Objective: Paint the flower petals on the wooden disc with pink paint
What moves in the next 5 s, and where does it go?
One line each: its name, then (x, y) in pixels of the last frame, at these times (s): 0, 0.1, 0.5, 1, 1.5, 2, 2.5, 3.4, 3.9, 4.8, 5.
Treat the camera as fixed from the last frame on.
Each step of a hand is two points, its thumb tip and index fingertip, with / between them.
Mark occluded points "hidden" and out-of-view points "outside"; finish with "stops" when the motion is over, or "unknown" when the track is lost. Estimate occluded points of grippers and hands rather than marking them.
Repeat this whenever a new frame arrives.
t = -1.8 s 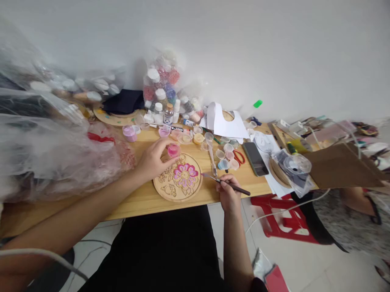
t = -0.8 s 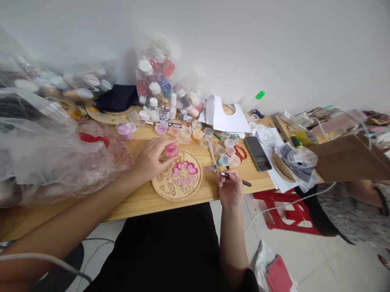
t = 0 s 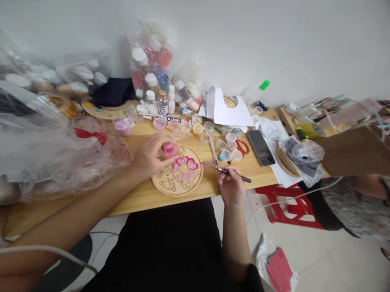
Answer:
black-handled palette knife: (227, 172) (228, 173) (208, 168) (198, 159) (202, 159) (202, 158) (204, 160) (226, 184) (222, 186) stops
left hand: (178, 153)/(174, 144) (179, 154)/(175, 143) (179, 155)/(176, 146) (181, 155)/(177, 147) (181, 158)/(179, 148) (181, 158)/(177, 148) (182, 160)/(179, 149) (174, 149)/(171, 139) (175, 150)/(171, 141) stops
right hand: (228, 168)/(226, 171) (230, 168)/(226, 170) (200, 163)/(201, 163) (191, 157)/(192, 158) (194, 154)/(195, 156) (202, 156)/(200, 158) (204, 157)/(203, 159) (225, 181)/(224, 183) (220, 182)/(219, 186) (218, 182)/(217, 188) (217, 183)/(217, 190)

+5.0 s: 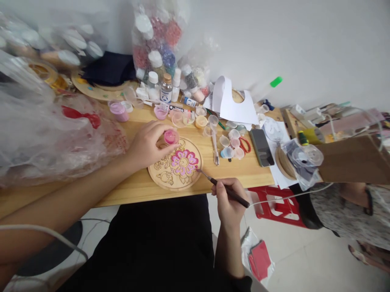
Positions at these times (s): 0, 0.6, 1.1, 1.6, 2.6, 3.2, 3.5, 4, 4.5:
black-handled palette knife: (222, 187) (223, 188) (222, 187) (229, 189) (221, 180) (218, 168) (219, 171) (219, 178) (222, 187)
small pot of deep pink paint: (171, 137) (170, 136) (162, 131) (161, 129) (173, 151) (172, 153) (172, 155) (172, 154) (176, 162)
left hand: (176, 144)/(173, 134) (176, 142)/(173, 133) (167, 134)/(164, 127) (164, 133)/(162, 125) (183, 167)/(180, 143) (184, 171)/(177, 149) (181, 172)/(177, 149) (184, 172)/(177, 150) (188, 177)/(183, 158)
right hand: (218, 181)/(216, 187) (220, 181)/(216, 190) (218, 180)/(215, 189) (227, 182)/(225, 190) (209, 177)/(205, 176) (215, 166)/(215, 166) (214, 170)/(214, 169) (210, 177)/(205, 177) (213, 188)/(207, 189)

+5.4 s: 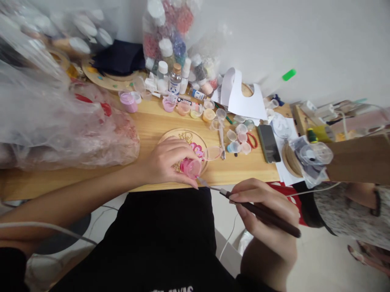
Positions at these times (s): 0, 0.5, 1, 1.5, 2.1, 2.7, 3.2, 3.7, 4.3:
black-handled palette knife: (247, 205) (239, 183) (235, 177) (239, 164) (248, 151) (250, 155) (256, 158) (286, 184) (276, 195)
small pot of deep pink paint: (191, 168) (191, 165) (192, 160) (163, 118) (150, 107) hidden hidden (151, 107) (151, 107)
small pot of light pink paint: (169, 103) (169, 103) (169, 103) (169, 103) (169, 103) (170, 102) (177, 106) (196, 145) (196, 166)
left hand: (202, 183)/(195, 164) (202, 183)/(196, 160) (201, 177)/(199, 156) (167, 124)/(164, 118) (155, 111)/(151, 111) (170, 104)/(173, 99) (181, 110)/(184, 99) (205, 150)/(192, 137) (210, 164)/(185, 169)
right hand: (235, 204)/(230, 204) (241, 178)/(240, 179) (237, 172)/(234, 175) (247, 159)/(237, 163) (258, 145)/(246, 152) (259, 149)/(247, 155) (267, 151)/(255, 158) (299, 181)/(281, 181) (286, 186)/(280, 193)

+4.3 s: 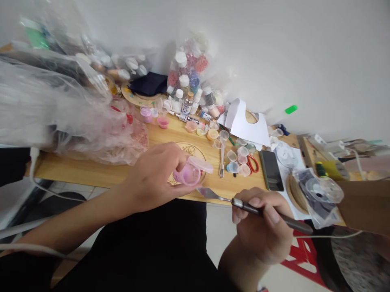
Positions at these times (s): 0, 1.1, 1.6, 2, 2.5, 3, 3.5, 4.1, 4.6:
black-handled palette knife: (253, 210) hidden hidden (271, 249) (264, 241) (270, 244) (270, 242) (269, 244) (263, 236)
small pot of light pink paint: (188, 174) (204, 167) (202, 166) (200, 165) (199, 165) (202, 164) stops
left hand: (200, 174)/(178, 174) (216, 157)/(211, 152) unknown

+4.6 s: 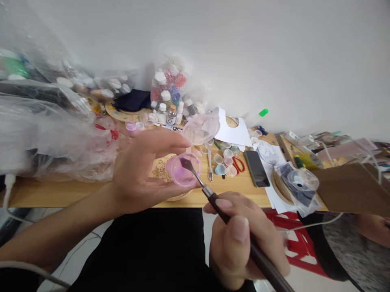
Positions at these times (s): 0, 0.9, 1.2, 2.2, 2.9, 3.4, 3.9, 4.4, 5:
black-handled palette knife: (230, 221) (205, 188) (196, 185) (191, 183) (185, 185) stops
small pot of light pink paint: (183, 170) (160, 143) (164, 147) (168, 148) stops
left hand: (196, 175)/(191, 141) (168, 149)/(163, 135) (171, 151)/(167, 140) (174, 154)/(171, 142) (175, 154)/(172, 141) (174, 154)/(172, 139) (174, 153)/(172, 141) (175, 154)/(174, 139) (175, 154)/(174, 137)
right hand: (238, 214)/(214, 204) (206, 183)/(203, 187) (194, 180)/(193, 183) (188, 181)/(187, 182) (184, 180)/(180, 183) stops

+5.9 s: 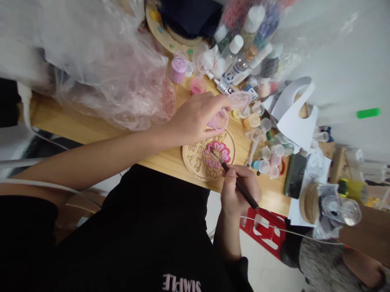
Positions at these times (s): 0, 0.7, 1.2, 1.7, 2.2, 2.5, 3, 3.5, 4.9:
black-handled palette knife: (233, 176) (232, 177) (231, 179) (232, 178) (232, 177) (233, 176) (233, 175) (236, 177) (248, 168)
small pot of light pink paint: (218, 119) (218, 120) (219, 120) (219, 120) (218, 120) (219, 120) (219, 120) (217, 120) (208, 111)
left hand: (223, 130)/(234, 107) (224, 129)/(236, 104) (222, 132)/(229, 111) (220, 131)/(230, 111) (220, 131)/(236, 109) (221, 130)/(234, 108) (222, 133)/(225, 112) (218, 131)/(226, 114) (210, 119)/(213, 105)
right hand: (230, 169)/(225, 171) (229, 170)/(224, 172) (230, 172)/(226, 174) (230, 171)/(225, 173) (229, 169)/(225, 171) (230, 169)/(226, 170) (230, 168)/(227, 170) (232, 170)/(229, 171) (259, 163)/(248, 168)

